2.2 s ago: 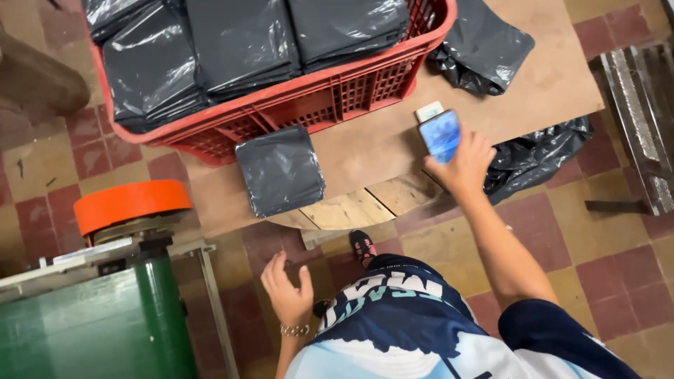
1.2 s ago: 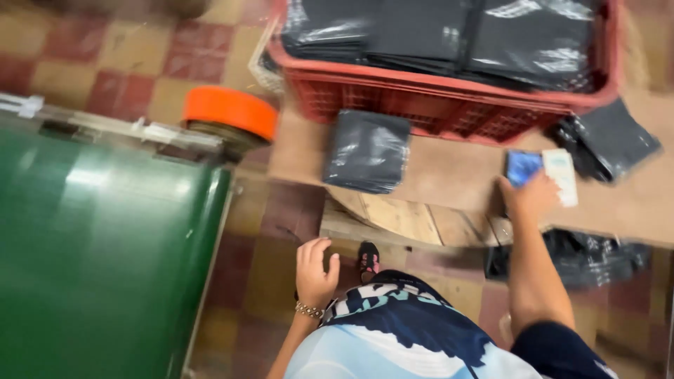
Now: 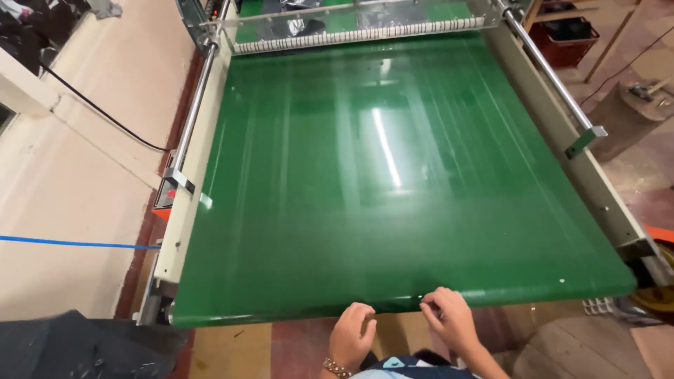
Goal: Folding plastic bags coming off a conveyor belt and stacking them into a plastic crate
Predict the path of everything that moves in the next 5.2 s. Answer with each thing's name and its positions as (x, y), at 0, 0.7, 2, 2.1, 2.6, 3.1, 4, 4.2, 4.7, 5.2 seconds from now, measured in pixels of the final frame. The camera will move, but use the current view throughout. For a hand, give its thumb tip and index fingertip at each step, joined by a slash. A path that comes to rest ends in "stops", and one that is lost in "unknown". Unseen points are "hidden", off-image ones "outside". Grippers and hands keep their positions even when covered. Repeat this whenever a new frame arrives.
black plastic bag: (293, 26) (293, 26) (214, 218) (204, 218) (219, 212) (244, 194) (256, 197) (249, 201) (220, 193) (237, 143)
left hand: (371, 321)/(373, 314) (377, 272)/(375, 263) (252, 227)/(247, 227) (253, 228)/(247, 227) (284, 301)/(284, 296) (308, 224)/(309, 201) (325, 211)/(319, 185) (329, 211)/(322, 186) (265, 337)/(262, 285) (222, 184)/(221, 179)
right hand: (422, 304)/(426, 308) (419, 278)/(422, 278) (312, 223)/(321, 221) (306, 227)/(311, 223) (326, 277)/(337, 266) (324, 262)/(344, 250) (322, 265)/(345, 261) (310, 259)/(327, 265) (308, 253)/(327, 227) (329, 194)/(320, 183)

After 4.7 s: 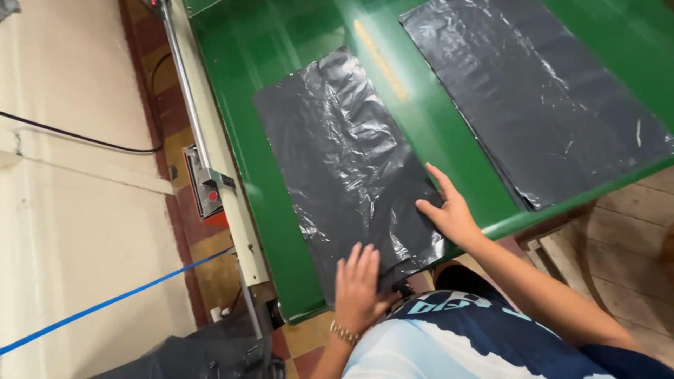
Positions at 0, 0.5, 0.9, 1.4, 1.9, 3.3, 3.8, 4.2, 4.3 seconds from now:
black plastic bag: (348, 174) (325, 123) (332, 125) (333, 120) (334, 138) (362, 169) (356, 173) (344, 177) (346, 186)
black plastic bag: (532, 93) (532, 93) (532, 93) (532, 93) (532, 93) (532, 93) (532, 93) (505, 90) (500, 93)
left hand: (396, 299)/(375, 252) (276, 162)/(275, 155) (274, 108)/(266, 106) (308, 110)/(312, 111) (278, 147)/(270, 150) (325, 163)/(336, 176) (332, 174)/(322, 184) (382, 181)/(369, 169) (494, 205)/(489, 176)
right hand: (418, 202)/(426, 166) (408, 127)/(385, 118) (360, 74)/(362, 59) (342, 75)/(344, 63) (392, 131)/(376, 126) (383, 178)/(382, 189) (424, 182)/(417, 179) (626, 136)/(662, 121) (621, 137)/(673, 123)

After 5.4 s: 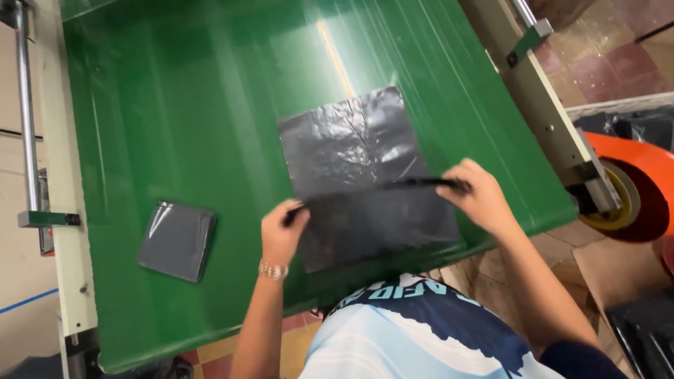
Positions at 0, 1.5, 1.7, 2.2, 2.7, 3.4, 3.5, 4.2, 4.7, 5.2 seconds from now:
black plastic bag: (177, 241) (177, 241) (177, 241) (177, 241) (177, 241) (177, 241) (177, 241) (177, 241) (187, 248) (407, 348)
black plastic bag: (366, 184) (359, 193) (361, 191) (363, 193) (393, 209) (419, 192) (383, 199) (205, 220) (204, 236) (403, 337)
left hand: (306, 211)/(303, 207) (309, 212)/(280, 190) (327, 242)/(324, 224) (330, 225)/(327, 228) (386, 194)/(387, 207) (382, 198)/(378, 197) (341, 216)/(338, 213) (176, 214)/(155, 215) (191, 223)/(181, 212) (410, 331)/(420, 324)
right hand: (438, 191)/(443, 182) (410, 200)/(405, 201) (414, 204)/(408, 203) (405, 214)/(407, 211) (398, 245)/(373, 235) (415, 210)/(422, 198) (373, 216)/(388, 179) (203, 223)/(214, 213) (195, 239)/(197, 199) (423, 347)/(425, 309)

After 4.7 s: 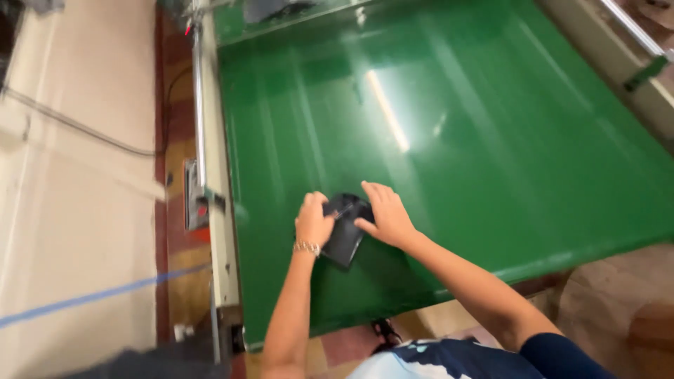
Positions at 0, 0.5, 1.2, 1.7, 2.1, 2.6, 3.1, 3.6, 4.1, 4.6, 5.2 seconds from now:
black plastic bag: (342, 232) (623, 319) hidden hidden hidden hidden hidden hidden hidden hidden hidden
black plastic bag: (343, 227) (613, 321) outside outside outside outside hidden hidden hidden hidden hidden
black plastic bag: hidden hidden hidden hidden hidden (538, 22) (538, 22) (538, 22) (532, 164) (620, 140) (499, 149)
left hand: (335, 212)/(327, 202) (612, 306)/(632, 295) outside outside outside (585, 347)/(576, 334) (502, 321)/(500, 306) (498, 296)/(493, 283) (515, 271)/(515, 262) (519, 258)/(519, 257) (428, 122)/(421, 124)
right hand: (356, 221)/(363, 184) (640, 318)/(627, 285) outside outside outside outside (568, 248)/(572, 237) (587, 219)/(609, 207) (576, 228)/(597, 232) outside/(636, 221) (513, 117)/(519, 111)

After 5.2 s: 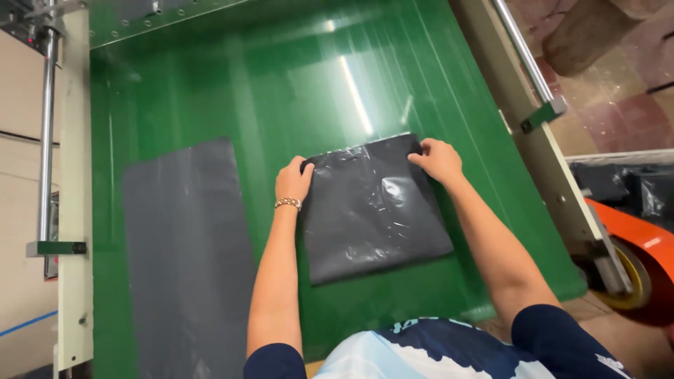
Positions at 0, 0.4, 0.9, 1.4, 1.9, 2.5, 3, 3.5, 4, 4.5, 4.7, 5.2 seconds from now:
black plastic bag: (374, 208) (377, 202) (373, 212) (369, 244) (373, 250) (373, 239) (395, 244) stops
black plastic bag: (190, 263) (190, 263) (190, 263) (190, 263) (190, 263) (190, 263) (190, 263) (190, 263) (166, 283) (169, 233) (201, 208) (210, 203)
left hand: (312, 164)/(307, 164) (328, 170)/(317, 164) (316, 186)/(352, 191) (317, 240)/(302, 224) (355, 234)/(344, 214) (338, 271)/(333, 271) (351, 210)/(368, 234) (359, 253)/(344, 242) outside/(169, 369) (97, 262)/(90, 257) (115, 186)/(114, 183) (134, 169)/(115, 164)
right hand: (408, 160)/(420, 150) (393, 154)/(402, 138) (397, 162)/(400, 150) (434, 254)/(428, 250) (381, 258)/(382, 228) (362, 265)/(359, 234) (407, 268)/(400, 272) (433, 282)/(435, 274) outside/(213, 371) (218, 233)/(219, 230) (209, 160)/(214, 154) (221, 154)/(229, 135)

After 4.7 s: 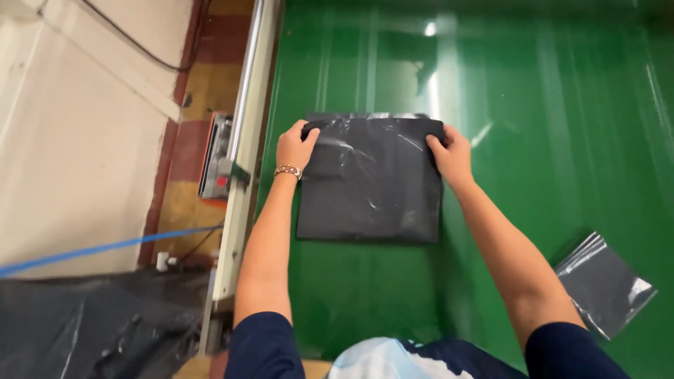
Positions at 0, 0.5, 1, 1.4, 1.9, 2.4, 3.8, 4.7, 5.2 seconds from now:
black plastic bag: (602, 285) (602, 285) (602, 285) (602, 285) (602, 285) (602, 285) (586, 281) (646, 353) outside
black plastic bag: (371, 179) (369, 179) (363, 197) (359, 197) (362, 197) (375, 255) (565, 267) (613, 336) outside
left hand: (319, 131)/(314, 127) (324, 118)/(311, 108) (291, 140)/(330, 157) (308, 198)/(289, 179) (323, 227)/(320, 226) (388, 270)/(381, 269) (580, 256)/(567, 248) (616, 349)/(643, 342) outside
right hand: (427, 136)/(431, 132) (408, 132)/(422, 115) (409, 183)/(408, 170) (415, 220)/(409, 213) (410, 231)/(408, 214) (373, 302)/(365, 289) (621, 302)/(657, 287) outside outside

